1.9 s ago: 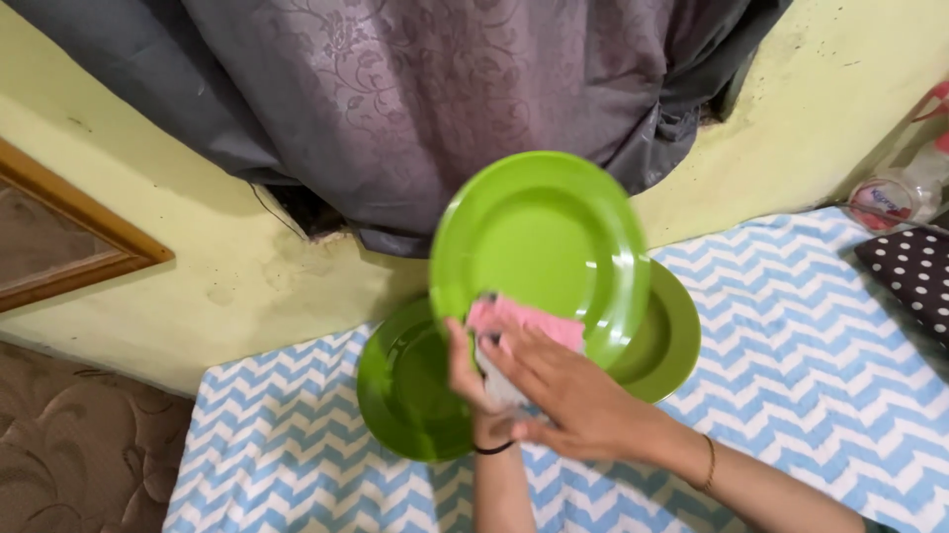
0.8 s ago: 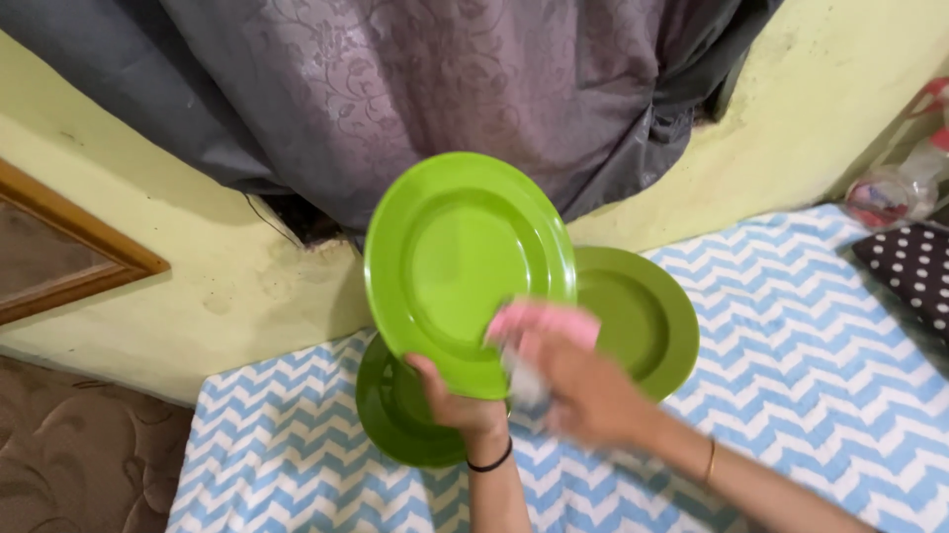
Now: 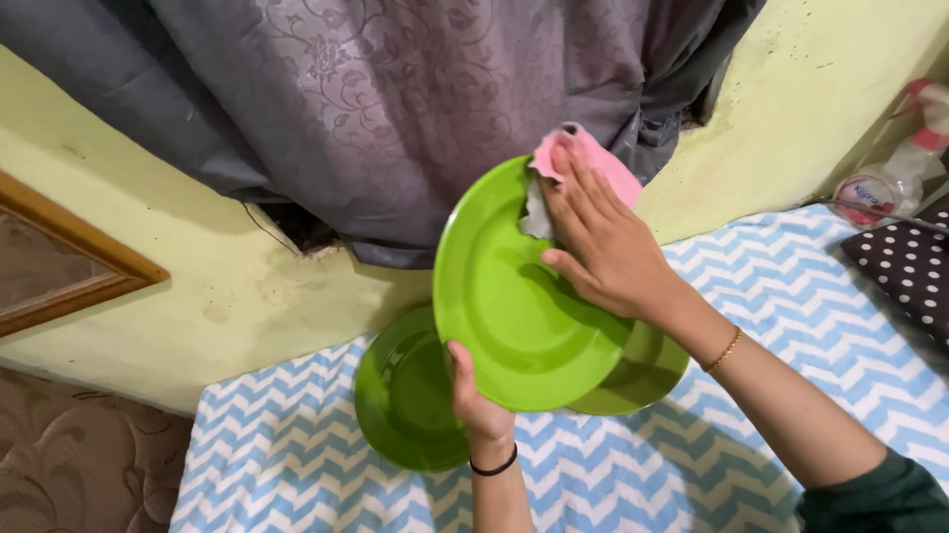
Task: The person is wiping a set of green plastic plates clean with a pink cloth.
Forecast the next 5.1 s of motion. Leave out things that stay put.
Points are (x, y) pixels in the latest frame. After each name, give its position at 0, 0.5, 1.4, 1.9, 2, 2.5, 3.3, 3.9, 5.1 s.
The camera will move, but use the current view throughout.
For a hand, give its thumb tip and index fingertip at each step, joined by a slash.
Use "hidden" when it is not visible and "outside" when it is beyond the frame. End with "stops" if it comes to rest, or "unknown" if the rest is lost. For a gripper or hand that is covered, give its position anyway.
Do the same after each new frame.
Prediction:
bright green plastic plate: (531, 284) (512, 266) (516, 284) (523, 294) (518, 292) (523, 295) (527, 315) (515, 278) (529, 292)
pink cloth: (578, 175) (487, 328) (591, 243) (594, 268) (590, 268) (613, 266) (616, 274) (611, 292) (621, 272)
left hand: (449, 345)/(472, 304) (424, 344)/(456, 313) (412, 329)/(443, 285) (423, 317)/(455, 284) (419, 317)/(449, 286) (420, 325)/(448, 300) (417, 338)/(449, 314) (409, 346)/(434, 306) (442, 308)/(458, 324)
right hand: (541, 253)/(545, 172) (494, 409)/(460, 324) (580, 283)/(556, 244) (621, 294)/(601, 295) (622, 294)/(612, 299) (618, 247)/(608, 234) (618, 246)/(604, 256) (624, 269)/(599, 284) (614, 253)/(606, 255)

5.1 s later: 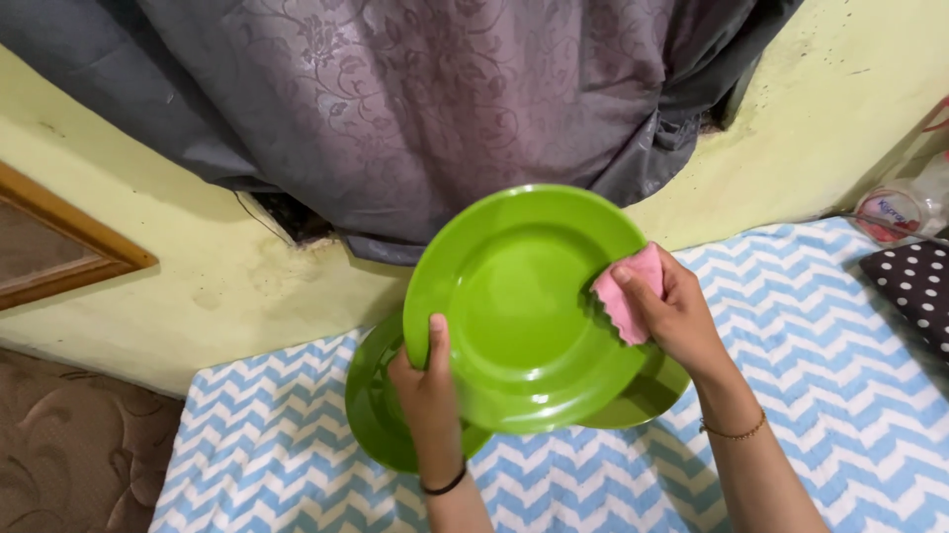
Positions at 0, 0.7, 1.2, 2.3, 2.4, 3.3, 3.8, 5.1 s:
bright green plastic plate: (528, 306) (494, 241) (531, 307) (537, 315) (540, 319) (492, 273) (528, 302) (505, 259)
pink cloth: (626, 290) (591, 304) (627, 288) (638, 285) (640, 284) (565, 371) (635, 289) (608, 302)
left hand: (435, 319)/(452, 335) (405, 328)/(404, 295) (436, 315)/(449, 314) (430, 318)/(422, 293) (447, 320)/(452, 305) (408, 345)/(416, 323) (441, 324)/(454, 325) (413, 324)/(398, 297)
right hand: (620, 271)/(611, 271) (599, 274)/(572, 297) (622, 264)/(608, 263) (645, 254)/(626, 271) (642, 256)/(623, 269) (597, 334)/(566, 331) (638, 263)/(620, 278) (613, 273)/(588, 291)

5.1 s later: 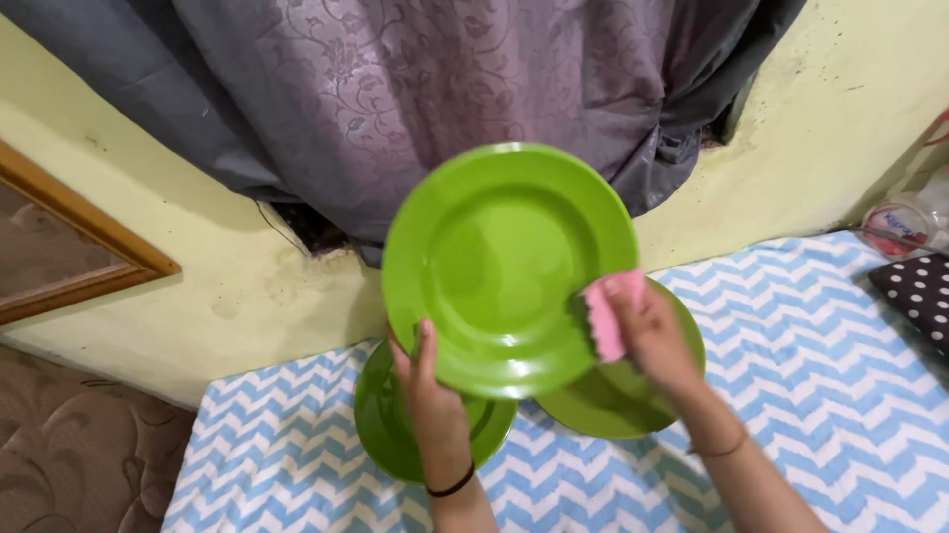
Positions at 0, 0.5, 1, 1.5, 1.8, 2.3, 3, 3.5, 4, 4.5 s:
bright green plastic plate: (510, 269) (532, 331) (494, 253) (527, 303) (493, 264) (541, 307) (546, 307) (490, 274) (539, 299) (533, 267)
pink cloth: (609, 311) (635, 300) (580, 337) (628, 309) (570, 358) (647, 291) (661, 295) (563, 372) (642, 301) (639, 306)
left hand: (422, 331)/(408, 305) (422, 328)/(453, 339) (457, 352)/(436, 322) (419, 330)/(444, 325) (418, 347)/(430, 324) (439, 324)/(464, 337) (435, 327)/(447, 312) (404, 344)/(417, 321) (442, 325)/(469, 328) (445, 336)/(443, 312)
right hand: (614, 283)/(590, 300) (642, 273)/(623, 287) (591, 308)/(560, 320) (637, 287)/(612, 296) (586, 333)/(561, 355) (653, 264)/(629, 279) (665, 266)/(642, 279) (572, 343)/(545, 356) (653, 274)/(624, 296) (642, 285)/(617, 293)

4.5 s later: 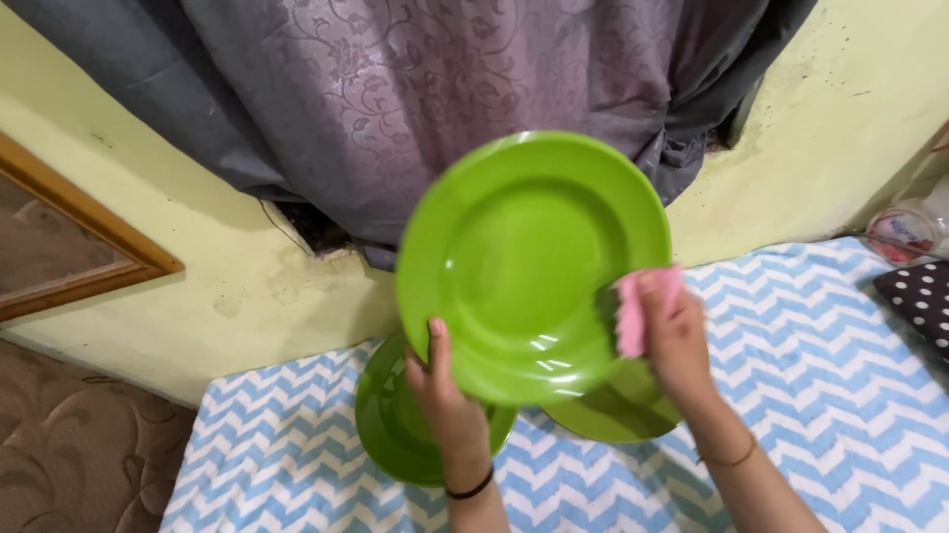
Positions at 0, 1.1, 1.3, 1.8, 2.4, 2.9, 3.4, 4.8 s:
bright green plastic plate: (534, 266) (527, 306) (504, 278) (526, 292) (452, 328) (423, 373) (433, 374) (420, 400)
olive green plastic plate: (623, 395) (623, 395) (623, 395) (623, 395) (623, 395) (623, 395) (623, 395) (595, 331)
pink cloth: (641, 306) (632, 306) (566, 375) (644, 296) (554, 343) (507, 407) (585, 339) (607, 300)
left hand: (445, 336)/(443, 311) (424, 323)/(452, 331) (408, 334)/(426, 317) (429, 322)/(449, 322) (372, 332)/(362, 326) (362, 359)/(341, 354) (374, 362)/(352, 357) (506, 307)/(523, 297)
right hand: (644, 286)/(619, 294) (643, 281)/(614, 296) (589, 349)/(565, 346) (651, 271)/(634, 290) (557, 317)/(538, 330) (495, 388)/(516, 418) (579, 307)/(569, 293) (638, 318)/(625, 254)

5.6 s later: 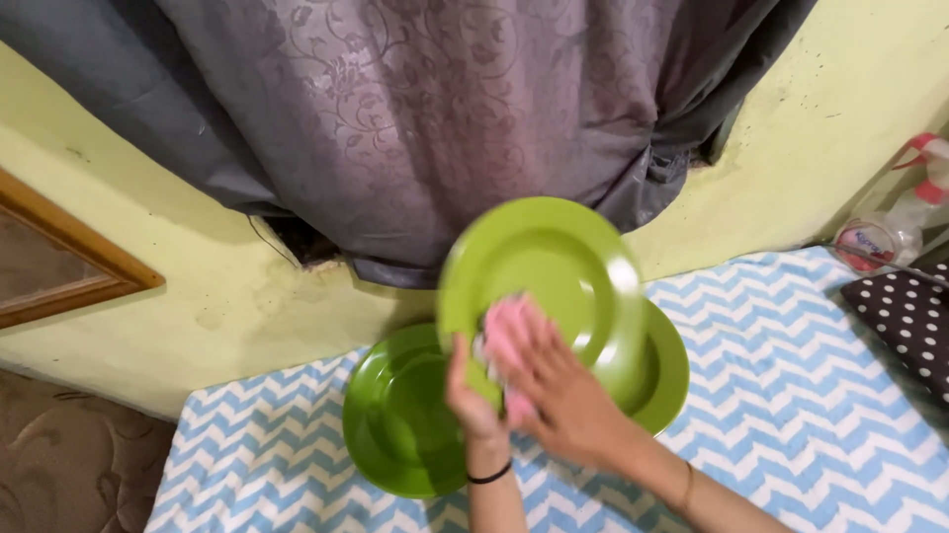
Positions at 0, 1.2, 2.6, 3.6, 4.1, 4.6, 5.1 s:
olive green plastic plate: (541, 301) (556, 305) (513, 303) (531, 302) (600, 304) (599, 319) (591, 310)
pink cloth: (510, 343) (532, 353) (583, 305) (597, 277) (514, 336) (552, 316) (531, 341)
left hand: (461, 340)/(485, 316) (480, 336)/(505, 314) (430, 357)/(455, 318) (439, 357)/(458, 329) (514, 406)/(479, 335) (481, 340)/(505, 313) (475, 329)/(506, 305)
right hand: (507, 388)/(499, 324) (528, 393)/(517, 317) (566, 379)/(555, 312) (578, 332)/(587, 260) (511, 427)/(490, 345) (531, 386)/(523, 305) (532, 405)/(519, 347)

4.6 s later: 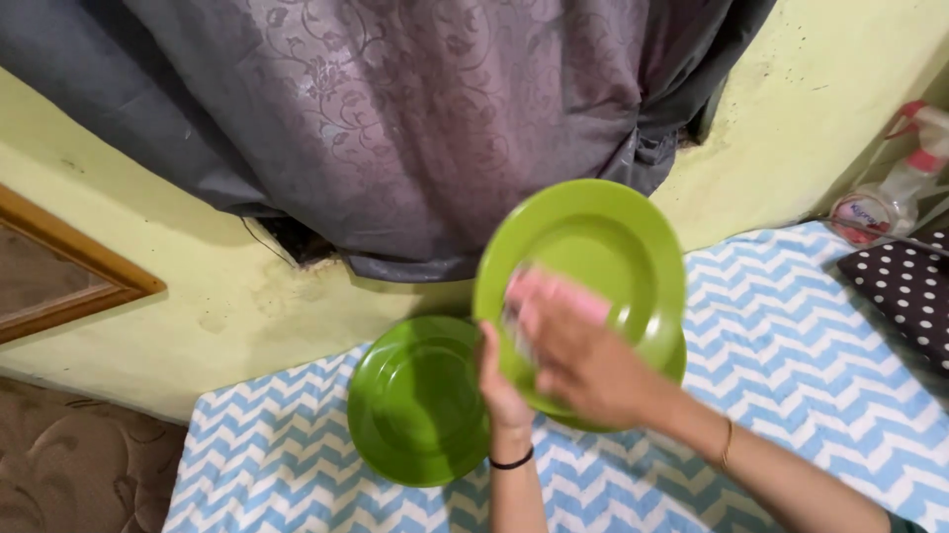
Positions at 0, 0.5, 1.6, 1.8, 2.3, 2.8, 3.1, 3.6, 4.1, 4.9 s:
olive green plastic plate: (580, 298) (559, 290) (565, 289) (555, 290) (511, 280) (507, 278) (503, 281) (569, 296) (571, 285) (598, 313)
pink cloth: (549, 303) (528, 329) (580, 284) (588, 280) (572, 316) (568, 338) (560, 351) (619, 183) (508, 323) (597, 224)
left hand: (481, 331)/(504, 304) (474, 320)/(504, 296) (461, 325)/(496, 292) (452, 326)/(484, 289) (422, 344)/(445, 300) (418, 349)/(439, 306) (420, 353)/(438, 311) (459, 332)/(495, 295) (505, 399)/(445, 322) (493, 320)/(532, 308)
right hand: (531, 373)/(520, 294) (532, 393)/(516, 336) (548, 345)/(550, 265) (562, 336)/(560, 262) (543, 399)/(538, 319) (559, 433)/(529, 354) (563, 446)/(535, 353) (576, 259)/(581, 186) (508, 413)/(481, 332) (565, 304)/(567, 222)

